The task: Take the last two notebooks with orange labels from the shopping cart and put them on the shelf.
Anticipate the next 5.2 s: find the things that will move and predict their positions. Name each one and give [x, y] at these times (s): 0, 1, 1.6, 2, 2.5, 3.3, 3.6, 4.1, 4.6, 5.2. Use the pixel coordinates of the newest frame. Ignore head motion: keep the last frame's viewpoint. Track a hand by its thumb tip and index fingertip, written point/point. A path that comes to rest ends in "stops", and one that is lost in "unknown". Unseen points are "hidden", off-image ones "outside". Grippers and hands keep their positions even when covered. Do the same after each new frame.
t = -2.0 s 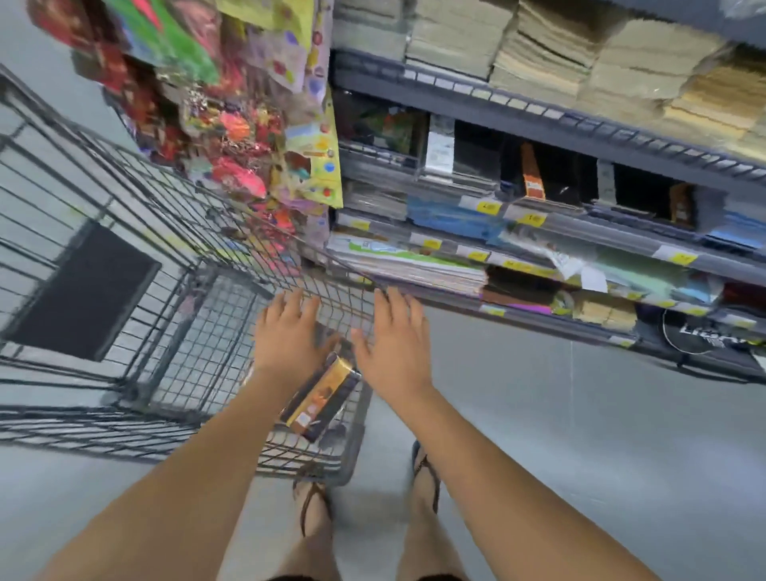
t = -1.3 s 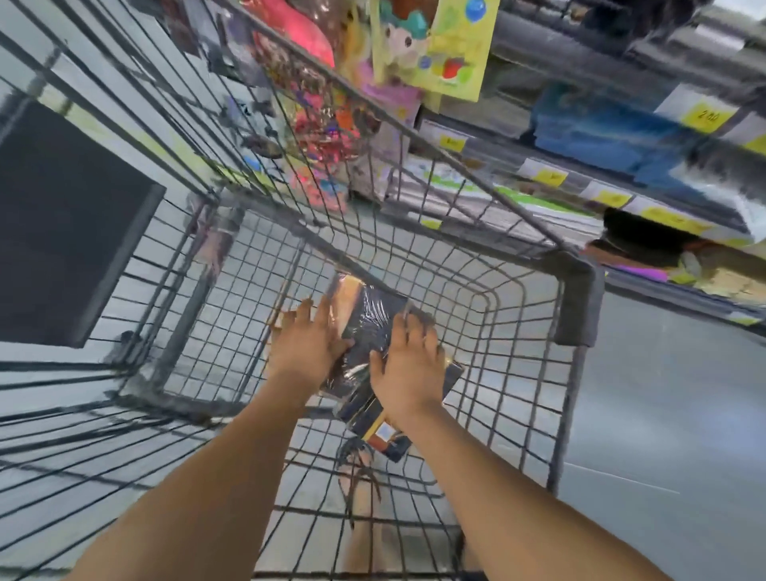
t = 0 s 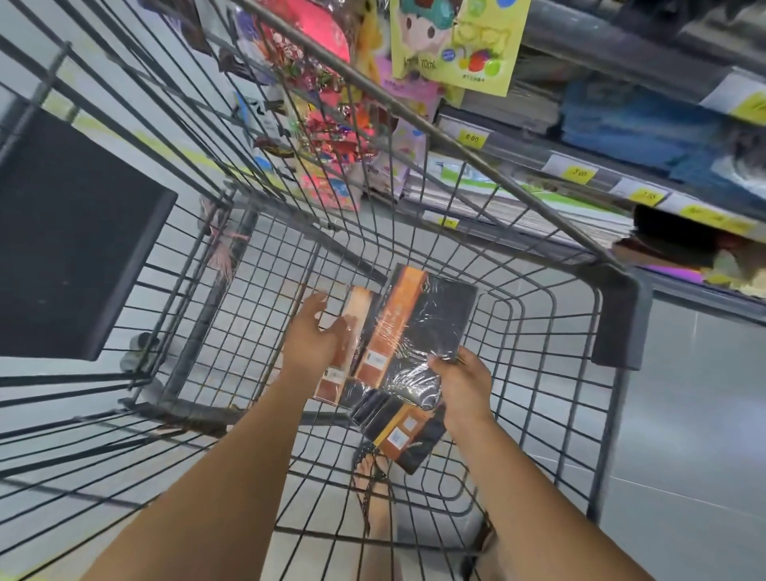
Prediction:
wide black notebook with orange label: [416, 333] [417, 354] [527, 377] outside outside outside outside outside outside outside
wide black notebook with orange label: [349, 347] [350, 350] [335, 434] hidden outside outside outside outside outside outside
left hand: [349, 313]/[327, 292] [336, 346]/[330, 299] [270, 356]/[242, 296] [674, 350]/[715, 221] outside outside outside outside outside outside
right hand: [425, 363]/[431, 351] [427, 374]/[444, 365] [559, 398]/[590, 351] outside outside outside outside outside outside outside

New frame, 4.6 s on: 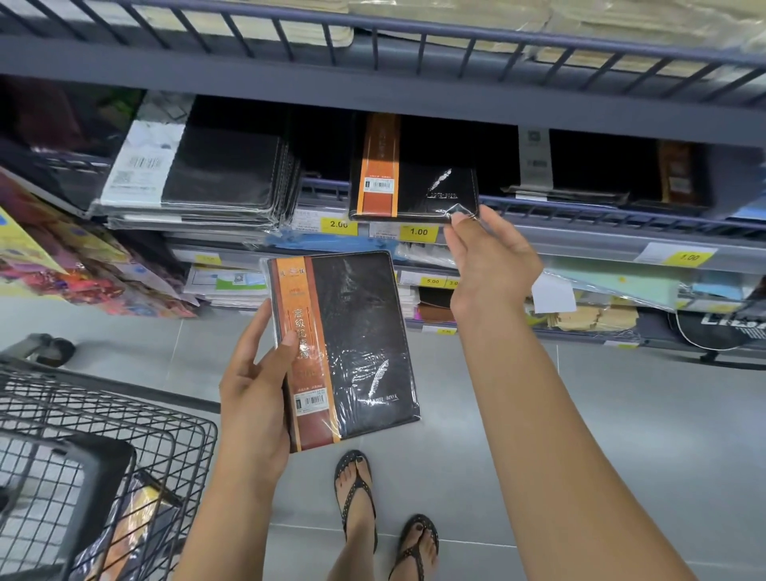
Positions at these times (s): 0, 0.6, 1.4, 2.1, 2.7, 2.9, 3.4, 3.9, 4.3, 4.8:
wide black notebook with orange label: [342, 350] [396, 329] [417, 242] [432, 184] [427, 175] [422, 172] [417, 165] stops
left hand: [297, 337]/[278, 297] [341, 316]/[321, 273] [374, 272]/[347, 219] [423, 241]/[364, 178] [402, 219]/[355, 169] [396, 214]/[348, 173] [391, 204]/[340, 170] [405, 403]/[354, 335] outside outside
right hand: [448, 218]/[470, 209] [439, 326]/[439, 308] [453, 291]/[476, 237] [452, 197]/[489, 182] [451, 215]/[480, 182] [449, 207]/[492, 175] [443, 201]/[485, 180] [470, 411]/[510, 360] outside outside

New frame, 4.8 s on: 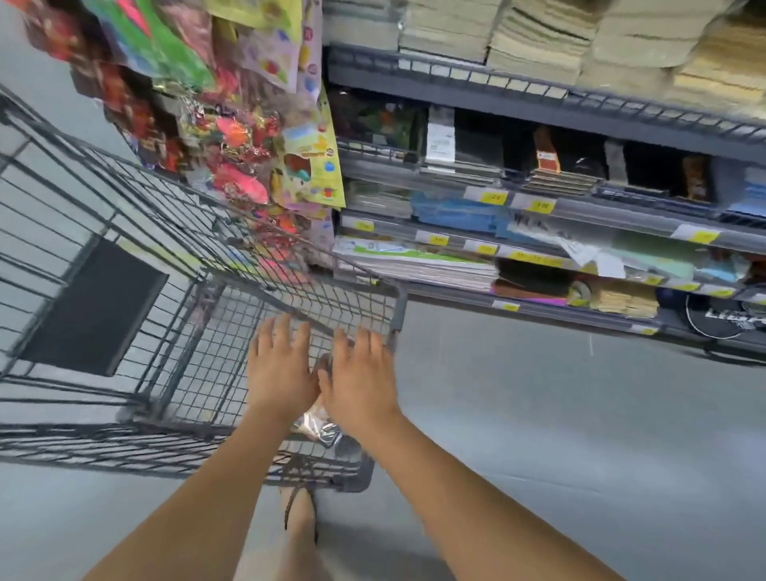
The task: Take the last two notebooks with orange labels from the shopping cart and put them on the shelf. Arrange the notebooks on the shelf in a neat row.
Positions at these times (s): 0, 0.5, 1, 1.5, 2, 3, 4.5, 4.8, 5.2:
slim black notebook with yellow-orange label: [321, 413] [345, 398] [351, 408] [358, 398] [336, 394] [484, 323] [733, 208] [735, 194] [741, 190]
slim black notebook with yellow-orange label: hidden [320, 373] [320, 373] [325, 374] [299, 382] [379, 302] [670, 249] [666, 241] [692, 235]
left hand: [322, 353]/[303, 317] [307, 384]/[306, 354] [324, 396]/[324, 366] [322, 393]/[333, 367] [297, 367]/[303, 354] [350, 274]/[347, 249] [643, 233]/[637, 222] [640, 228]/[636, 216] [666, 223]/[662, 212]
right hand: [323, 365]/[341, 328] [324, 389]/[352, 375] [333, 393]/[350, 395] [349, 391]/[365, 387] [327, 380]/[348, 370] [500, 330]/[500, 302] [738, 213]/[725, 220] [726, 222]/[714, 218] [715, 215]/[715, 214]

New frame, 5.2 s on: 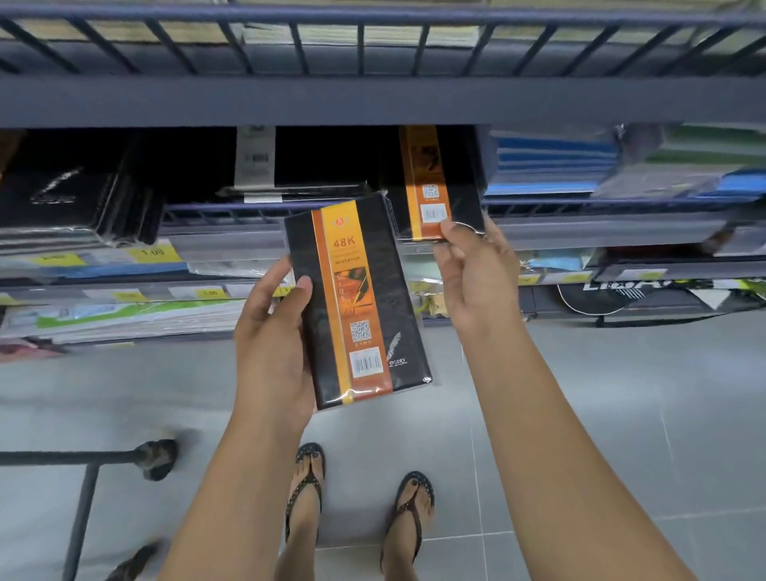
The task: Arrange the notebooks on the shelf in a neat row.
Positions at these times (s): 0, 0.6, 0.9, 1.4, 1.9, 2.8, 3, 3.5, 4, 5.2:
wide black notebook with orange label: [54, 186] [54, 186] [54, 186] [54, 186] [54, 186] [54, 186] [54, 186] [54, 186] [54, 186] [19, 185]
slim black notebook with yellow-orange label: [436, 183] [493, 128] [493, 128] hidden hidden hidden hidden hidden hidden hidden
slim black notebook with yellow-orange label: [357, 301] [418, 241] [443, 222] [436, 194] [427, 194] [436, 169] [435, 159] [429, 142] [430, 155] [414, 160]
stack of black notebooks with orange labels: [72, 240] [72, 240] [72, 240] [72, 240] [72, 240] [72, 240] [72, 240] [72, 240] [72, 240] [54, 244]
left hand: [308, 282]/[303, 256] [369, 210]/[359, 186] [403, 256]/[376, 239] [431, 257]/[386, 207] [410, 242]/[373, 197] [416, 210]/[390, 182] [413, 198]/[385, 167] [403, 183]/[385, 156] [403, 200]/[373, 152] outside
right hand: [437, 226]/[465, 210] [465, 307]/[469, 273] [481, 278]/[491, 254] [482, 229]/[488, 217] [465, 233]/[491, 206] [471, 210]/[485, 175] [470, 202]/[483, 168] [458, 191]/[471, 175] [453, 203]/[471, 171] [67, 246]/[76, 190]

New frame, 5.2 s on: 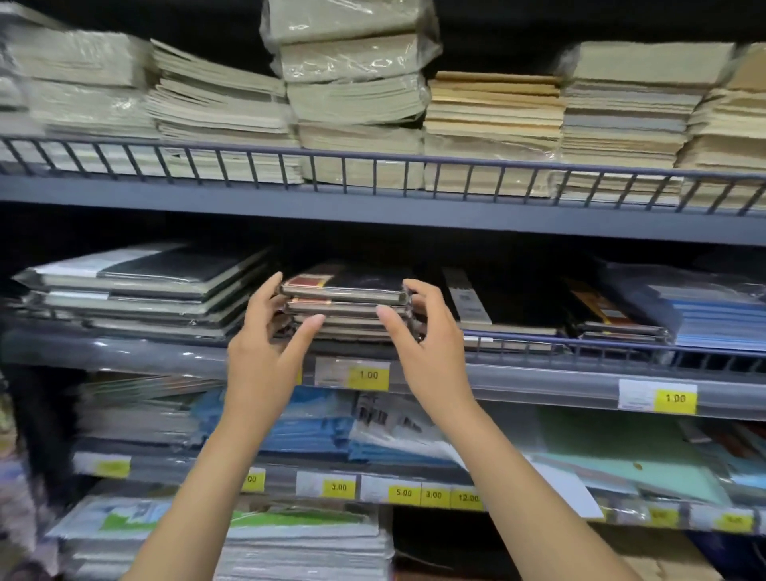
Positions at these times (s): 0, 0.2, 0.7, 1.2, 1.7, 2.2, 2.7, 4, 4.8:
wide black notebook with orange label: [347, 283] [350, 282] [352, 276] [361, 277] [362, 279] [364, 283] stops
stack of black notebooks with orange labels: [347, 322] [350, 319] [352, 312] [361, 308] [361, 312] stops
stack of black notebooks with white labels: [150, 287] [150, 287] [150, 287] [150, 287] [150, 287] [150, 287] [150, 287] [215, 281] [244, 277]
left hand: [319, 317]/[284, 270] [322, 333]/[290, 275] [318, 320]/[302, 261] [327, 313]/[317, 262] [342, 299]/[308, 262] [336, 300]/[313, 278] [335, 296]/[300, 260] [120, 335]/[52, 259] [151, 304]/[130, 245]
right hand: [380, 309]/[397, 279] [372, 325]/[395, 280] [377, 321]/[390, 277] [382, 313]/[397, 273] [382, 298]/[403, 272] [387, 296]/[409, 270] [384, 304]/[413, 267] [163, 324]/[219, 237] [222, 311]/[228, 249]

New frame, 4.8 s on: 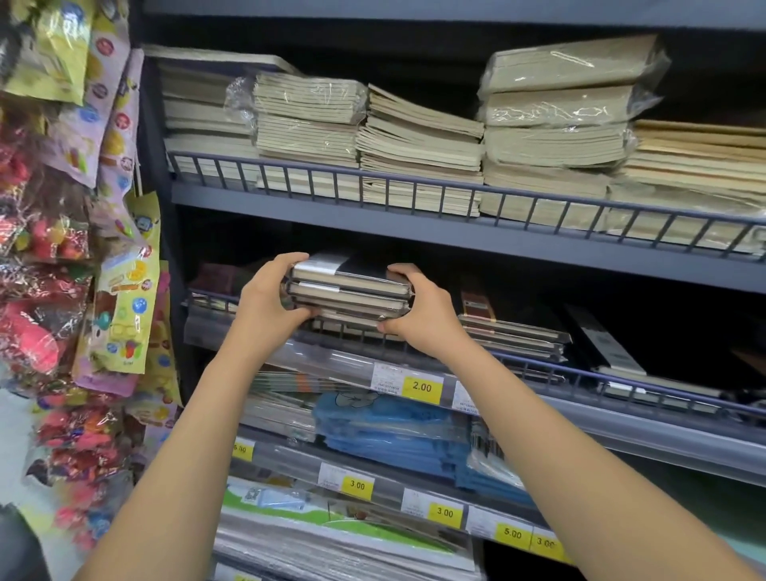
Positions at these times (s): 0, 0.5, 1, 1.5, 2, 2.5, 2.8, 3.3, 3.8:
left hand: [316, 311]/[309, 258] [327, 307]/[315, 260] [334, 298]/[307, 258] [332, 297]/[302, 265] [335, 296]/[310, 271] [332, 298]/[312, 272] [332, 299]/[313, 271] [318, 292]/[311, 270] [320, 295]/[310, 273]
right hand: [378, 326]/[386, 269] [385, 320]/[391, 269] [372, 301]/[401, 272] [372, 302]/[397, 277] [373, 301]/[396, 276] [386, 304]/[397, 279] [380, 311]/[400, 275] stops

